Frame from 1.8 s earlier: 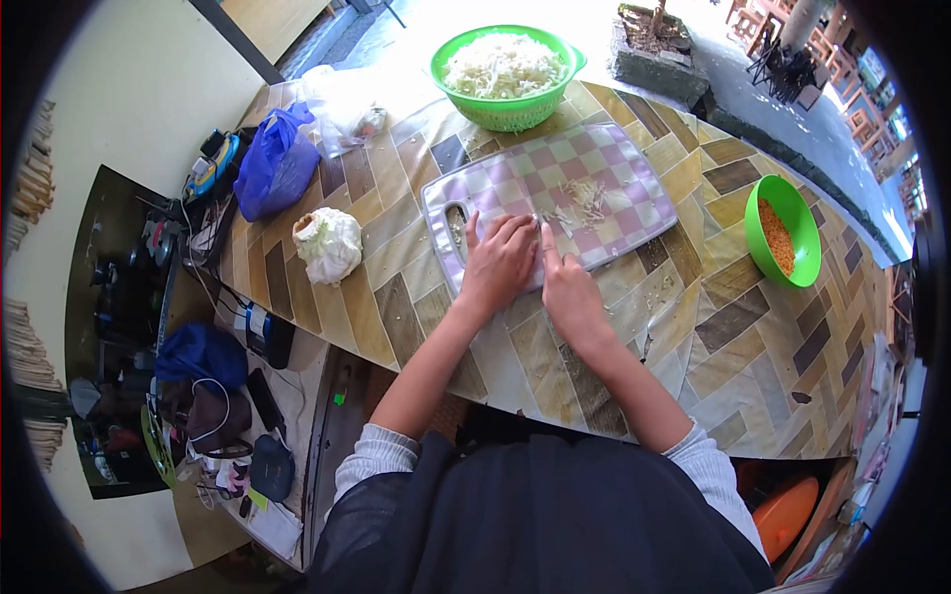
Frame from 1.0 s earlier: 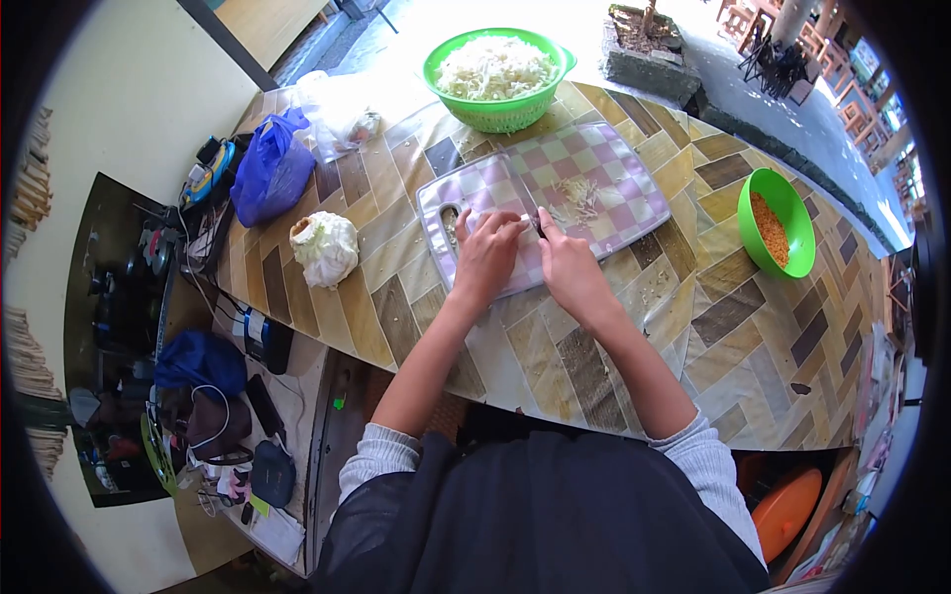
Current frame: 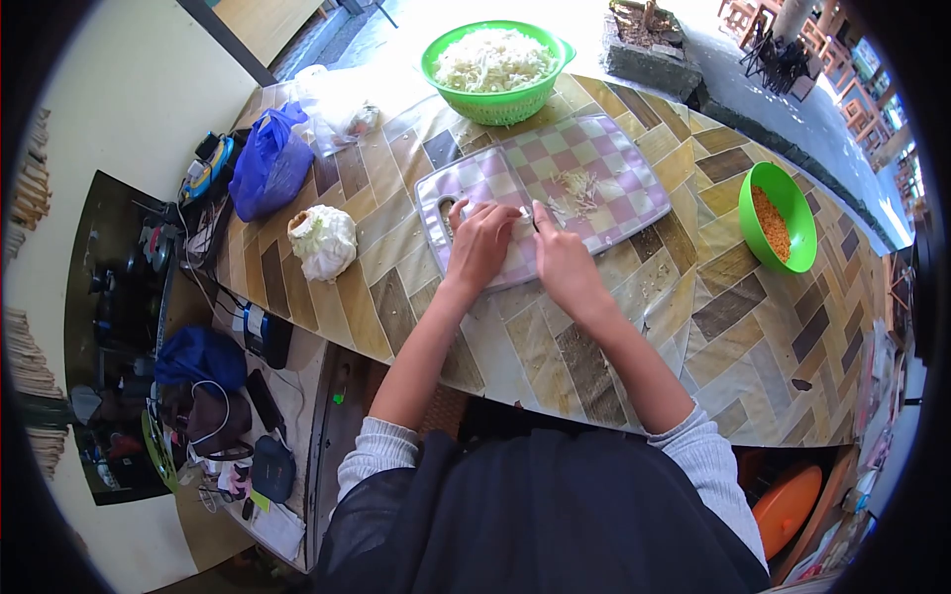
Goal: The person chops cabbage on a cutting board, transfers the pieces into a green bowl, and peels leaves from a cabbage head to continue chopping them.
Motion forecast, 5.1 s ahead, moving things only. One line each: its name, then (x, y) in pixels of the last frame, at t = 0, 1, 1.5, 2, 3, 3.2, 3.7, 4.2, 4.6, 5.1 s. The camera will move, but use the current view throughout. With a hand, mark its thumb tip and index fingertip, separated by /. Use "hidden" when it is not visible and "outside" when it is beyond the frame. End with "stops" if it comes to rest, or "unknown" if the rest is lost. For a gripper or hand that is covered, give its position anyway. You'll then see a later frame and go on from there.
kitchen knife with wooden handle: (529, 202) (523, 205) (520, 212) (511, 213) (533, 215) (535, 217) (534, 213) (531, 211) (532, 203) (526, 204)
right hand: (540, 243)/(540, 202) (535, 252)/(535, 209) (534, 260)/(532, 216) (528, 263)/(522, 220) (544, 255)/(545, 217) (545, 257)/(546, 220) (547, 258)/(545, 220) (542, 253)/(543, 214) (540, 236)/(540, 202) (534, 236)/(534, 202)

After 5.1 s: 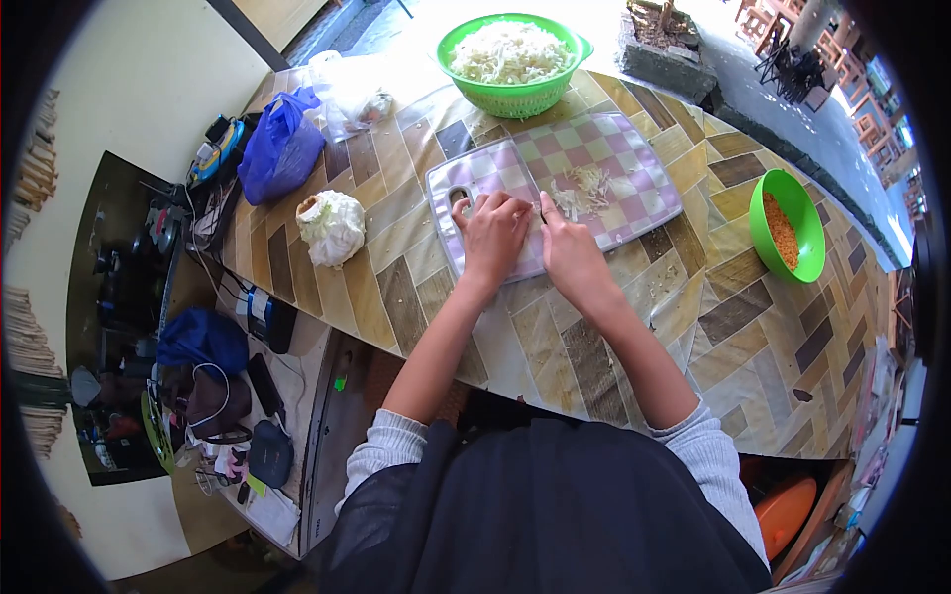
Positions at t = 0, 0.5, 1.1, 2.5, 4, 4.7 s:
kitchen knife with wooden handle: (538, 198) (538, 200) (533, 198) (531, 215) (609, 195) (617, 174)
left hand: (529, 212)/(526, 210) (527, 211)/(522, 208) (521, 211)/(521, 209) (516, 213)/(510, 213) (565, 195)/(563, 185) (590, 221)/(581, 204)
right hand: (545, 230)/(547, 196) (545, 233)/(546, 199) (541, 234)/(541, 198) (539, 249)/(539, 212) (627, 232)/(624, 199) (631, 213)/(627, 195)

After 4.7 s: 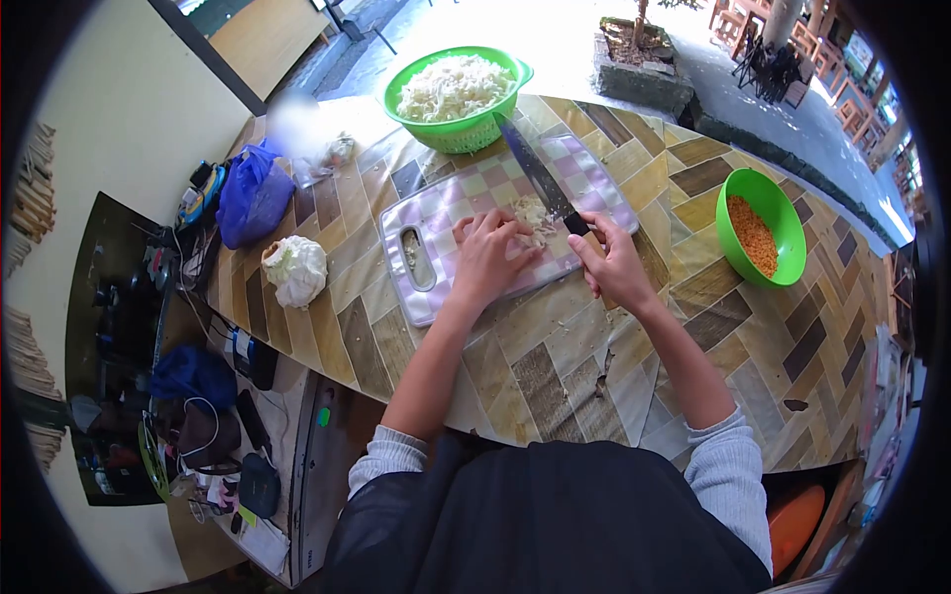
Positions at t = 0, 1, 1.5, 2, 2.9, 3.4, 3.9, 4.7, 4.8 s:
kitchen knife with wooden handle: (556, 199) (556, 241) (593, 213) (567, 253) (534, 185) (475, 69) (473, 65) (485, 56) (503, 65)
pile of chopped cabbage: (532, 221) (528, 218) (528, 218) (522, 221) (473, 142) (427, 68) stops
left hand: (535, 250)/(525, 234) (482, 214)/(474, 187) (506, 230)/(501, 219) (523, 231)/(515, 213) (473, 161)/(467, 143) (426, 76)/(423, 70) (427, 65)/(422, 46) (468, 119)/(459, 79) (452, 123)/(443, 91)
right hand: (571, 238)/(571, 219) (584, 273)/(579, 241) (617, 246)/(618, 227) (589, 273)/(587, 263) (562, 207)/(558, 203) (497, 90)/(498, 71) (493, 87)/(498, 73) (504, 81)/(510, 76) (521, 93)/(526, 85)

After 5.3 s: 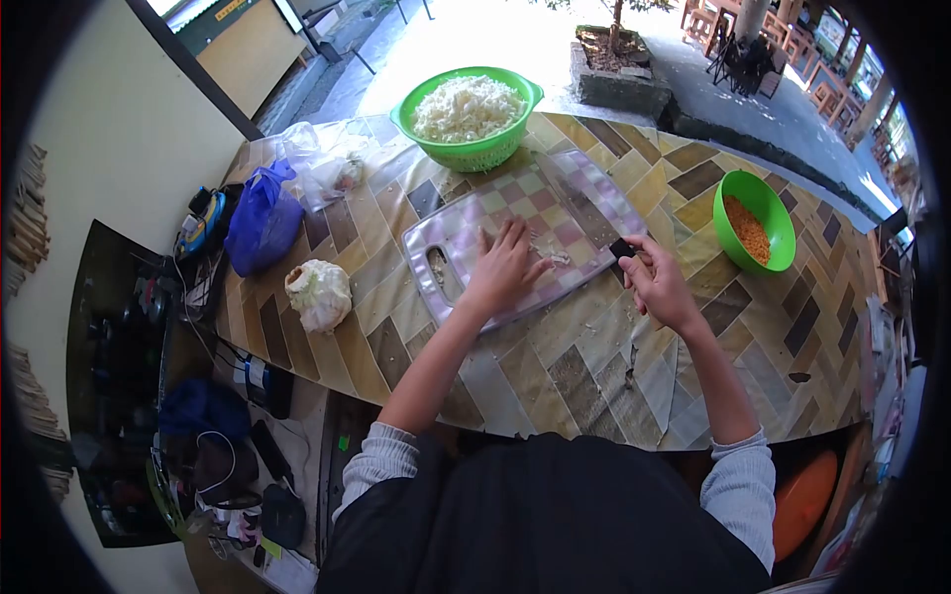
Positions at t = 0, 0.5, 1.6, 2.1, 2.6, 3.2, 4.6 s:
kitchen knife with wooden handle: (606, 232) (596, 269) (564, 240) (498, 98) (553, 125) (585, 162) (543, 88)
small bunch of cabbage scraps: (551, 252) (550, 255) (516, 199) (448, 104) hidden hidden hidden
left hand: (545, 261)/(523, 224) (545, 271)/(532, 246) (513, 203)/(508, 200) (445, 108)/(445, 100) (518, 204)/(513, 197) (526, 237)/(525, 233) (465, 80)/(456, 53)
right hand: (622, 261)/(619, 243) (618, 299)/(615, 270) (589, 267)/(579, 244) (525, 125)/(514, 97) (577, 156)/(572, 135) (610, 197)/(604, 172) (566, 113)/(561, 99)

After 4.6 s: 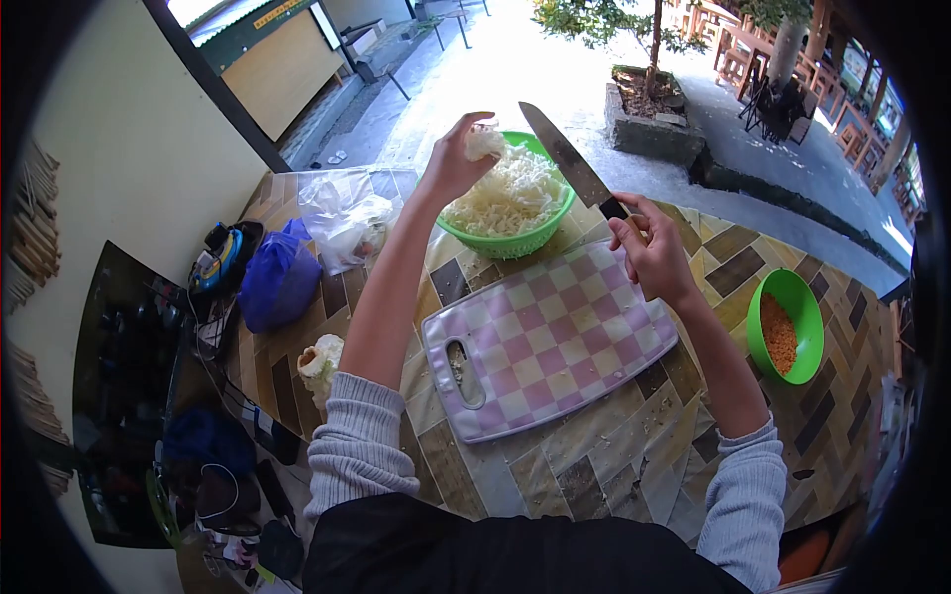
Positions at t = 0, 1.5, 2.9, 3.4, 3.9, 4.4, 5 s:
kitchen knife with wooden handle: (590, 184) (632, 332) (591, 342) (613, 359) stops
head of cabbage: (319, 368) (319, 368) (319, 368) (319, 368) (333, 368) (444, 358) (516, 351)
left hand: (501, 160)/(493, 124) (550, 325)/(547, 295) (549, 395)/(538, 355) (518, 408)/(507, 369) (346, 373)/(298, 350) (393, 360)/(419, 327) (462, 340)/(470, 318)
right hand: (613, 222)/(609, 199) (658, 363)/(654, 334) (605, 375)/(603, 348) (555, 392)/(550, 364) (404, 458)/(386, 439) (471, 418)/(488, 352) (523, 364)/(545, 315)

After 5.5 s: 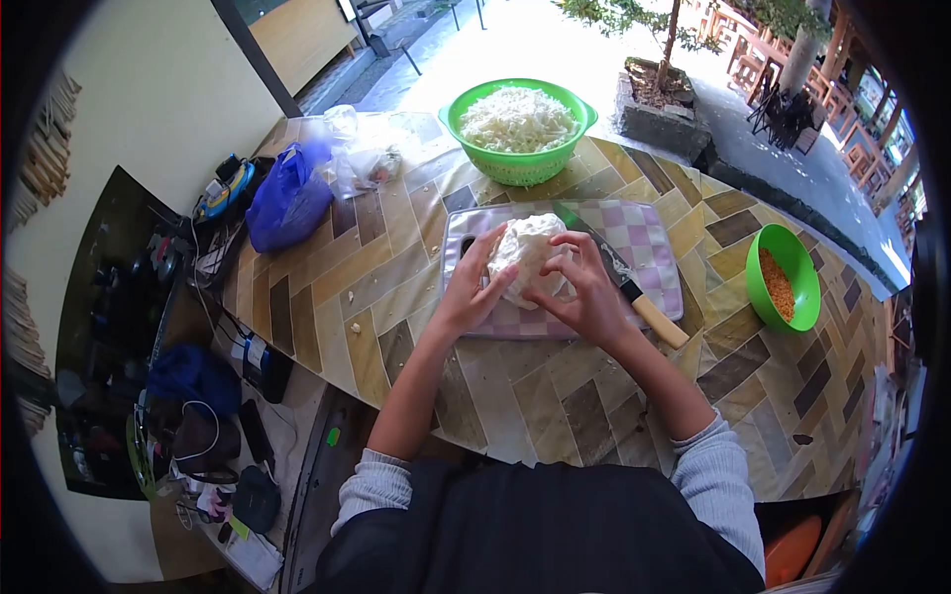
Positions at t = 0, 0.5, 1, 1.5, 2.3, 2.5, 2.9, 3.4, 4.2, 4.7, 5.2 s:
head of cabbage: (528, 260) (531, 259) (530, 259) (532, 258) (533, 258) (532, 258) (528, 273) (528, 275) stops
pale cabbage leaf: hidden hidden hidden (573, 260) (585, 233) (571, 254) (572, 274) (578, 256) (582, 266) (590, 254) (602, 256)
left hand: (515, 268)/(504, 227) (512, 267)/(505, 224) (511, 268)/(505, 225) (512, 269)/(504, 226) (512, 270)/(505, 226) (512, 273)/(506, 227) (514, 295)/(516, 239) (515, 302)/(518, 243) (515, 306)/(518, 247) (517, 309)/(521, 248) (521, 309)/(526, 249)
right hand: (534, 292)/(547, 271) (556, 279)/(561, 273) (548, 282)/(555, 276) (567, 257)/(583, 241) (593, 245)/(596, 219) (547, 270)/(564, 222) (549, 272)/(549, 226) (557, 271)/(551, 236) (558, 284)/(558, 259) (583, 242)/(580, 239) (574, 273)/(577, 248)

